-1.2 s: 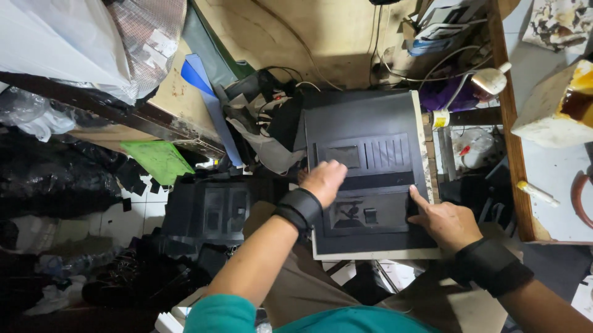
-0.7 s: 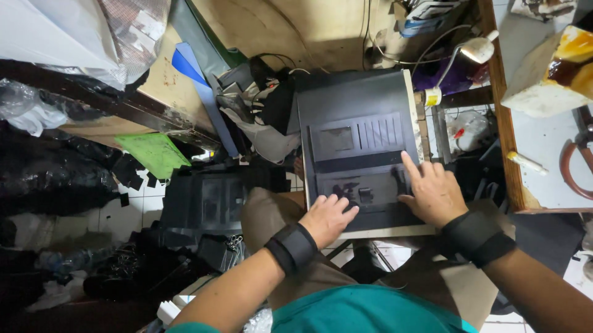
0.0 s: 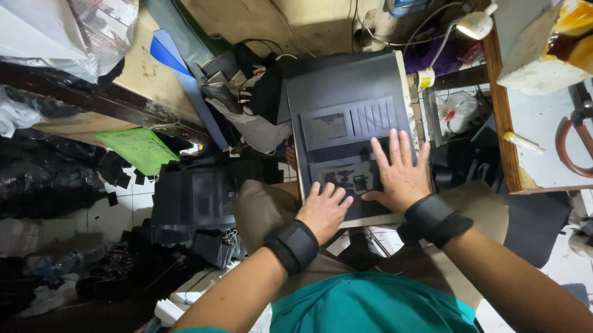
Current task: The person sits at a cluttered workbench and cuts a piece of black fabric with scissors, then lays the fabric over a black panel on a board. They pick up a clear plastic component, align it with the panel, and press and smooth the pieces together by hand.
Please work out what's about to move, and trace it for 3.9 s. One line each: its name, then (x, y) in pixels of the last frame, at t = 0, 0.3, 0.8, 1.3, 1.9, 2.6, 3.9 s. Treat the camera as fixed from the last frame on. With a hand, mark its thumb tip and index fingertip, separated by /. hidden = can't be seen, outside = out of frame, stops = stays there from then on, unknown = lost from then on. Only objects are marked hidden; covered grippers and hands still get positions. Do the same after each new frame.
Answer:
left hand: (343, 211)/(346, 202) (324, 217)/(329, 206) (384, 187)/(389, 178) (387, 187)/(396, 174) (373, 176)/(378, 169) (320, 169)/(318, 154) (312, 139)/(304, 137)
right hand: (367, 200)/(374, 140) (395, 194)/(407, 137) (414, 182)/(403, 161) (414, 189)/(402, 167) (412, 197)/(401, 182) (341, 193)/(322, 178) (373, 211)/(364, 187)

